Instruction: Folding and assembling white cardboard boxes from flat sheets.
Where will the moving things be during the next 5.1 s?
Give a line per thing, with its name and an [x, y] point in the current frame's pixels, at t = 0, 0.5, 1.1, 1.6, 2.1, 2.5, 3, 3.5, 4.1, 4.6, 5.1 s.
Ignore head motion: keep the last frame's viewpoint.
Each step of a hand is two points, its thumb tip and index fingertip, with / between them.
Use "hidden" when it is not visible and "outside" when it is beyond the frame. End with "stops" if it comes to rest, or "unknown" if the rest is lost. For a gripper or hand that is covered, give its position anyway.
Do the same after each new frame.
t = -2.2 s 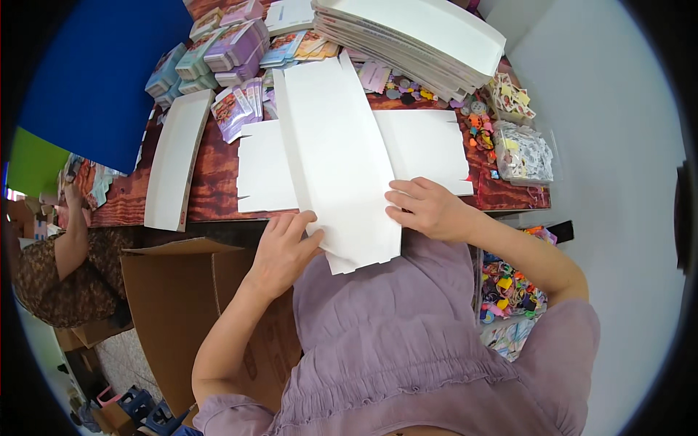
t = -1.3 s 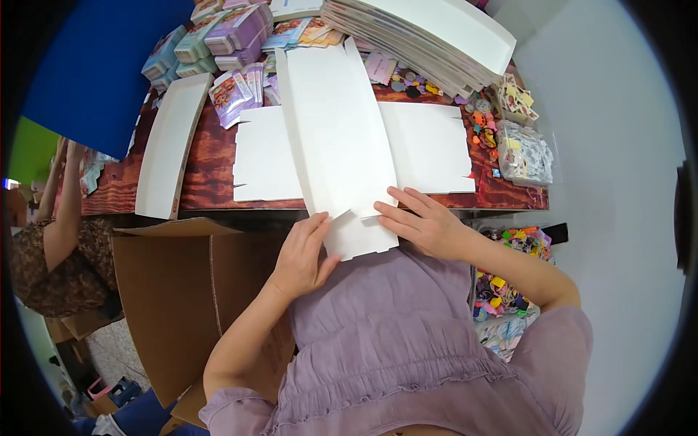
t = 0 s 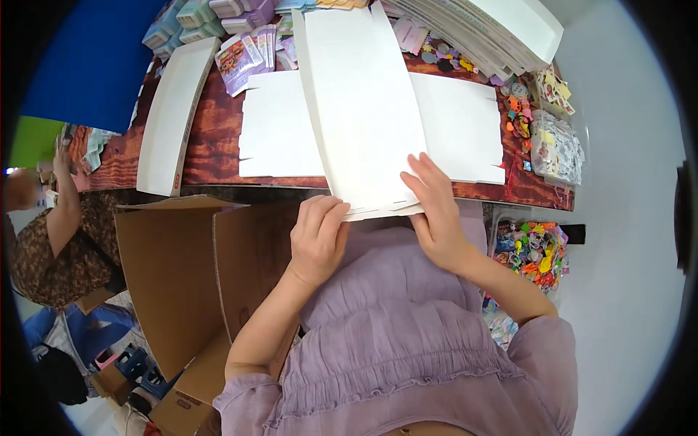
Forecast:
white cardboard box tray: [362, 108] [369, 110] [364, 108] [369, 107] [365, 108] [341, 123] [349, 112] [344, 110] [357, 108] [316, 157] [385, 113]
left hand: [341, 218]/[345, 204] [348, 222]/[354, 211] [362, 208]/[355, 195] [360, 217]/[367, 208] [365, 219]/[370, 211] [326, 203]/[348, 204] [311, 194]/[334, 203] [310, 193]/[333, 199] [313, 195]/[325, 210] [221, 214]/[231, 212] [278, 173]/[283, 141]
right hand: [408, 209]/[402, 175] [424, 211]/[436, 179] [413, 205]/[421, 185] [409, 209]/[411, 202] [381, 213]/[383, 211] [367, 237]/[362, 237] [376, 229]/[368, 226] [400, 213]/[385, 214] [395, 215]/[383, 215] [386, 215]/[364, 172] [441, 121]/[440, 115]

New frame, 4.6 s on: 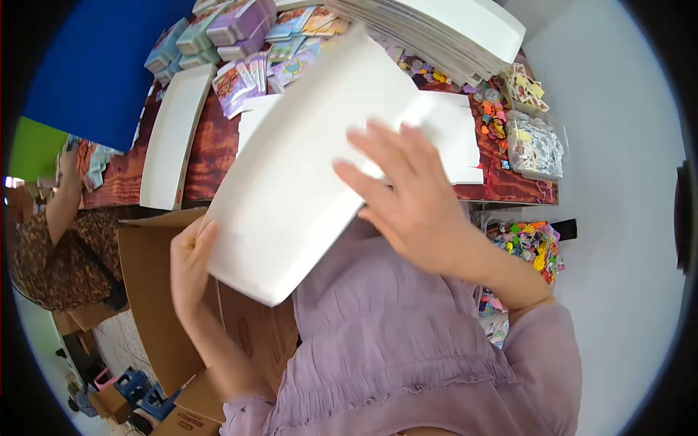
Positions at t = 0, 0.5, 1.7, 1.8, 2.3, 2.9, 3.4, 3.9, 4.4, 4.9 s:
white cardboard box tray: [305, 169] [368, 127] [348, 118] [348, 118] [352, 111] [344, 110] [342, 103] [345, 107] [360, 109] [321, 105]
left hand: [220, 222]/[229, 222] [271, 181]/[275, 152] [329, 192]/[330, 188] [328, 193]/[329, 189] [337, 196]/[340, 185] [351, 214]/[349, 187] [338, 184]/[335, 175] [346, 199]/[348, 190] [341, 198]/[345, 193] [318, 180]/[314, 167]
right hand: [370, 214]/[345, 173] [419, 130]/[418, 126] [413, 195]/[414, 188] [413, 195]/[414, 189] [407, 205]/[393, 178] [405, 186]/[390, 173] [384, 168]/[392, 168] [382, 177]/[390, 169] [390, 185]/[384, 187] [377, 214]/[366, 207]

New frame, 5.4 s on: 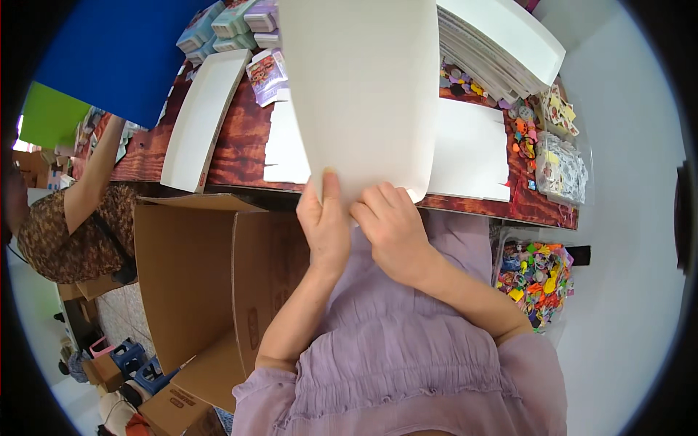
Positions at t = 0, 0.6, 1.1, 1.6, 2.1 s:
white cardboard box tray: [362, 78] [345, 80] [330, 73] outside [493, 1]
left hand: [325, 174]/[338, 167] [314, 172]/[326, 161] [310, 170]/[316, 155] [394, 61]/[389, 47] [485, 72]/[484, 49]
right hand: [367, 224]/[357, 213] [399, 200]/[390, 191] [386, 202]/[380, 187] [468, 135]/[467, 122] [544, 79]/[546, 77]

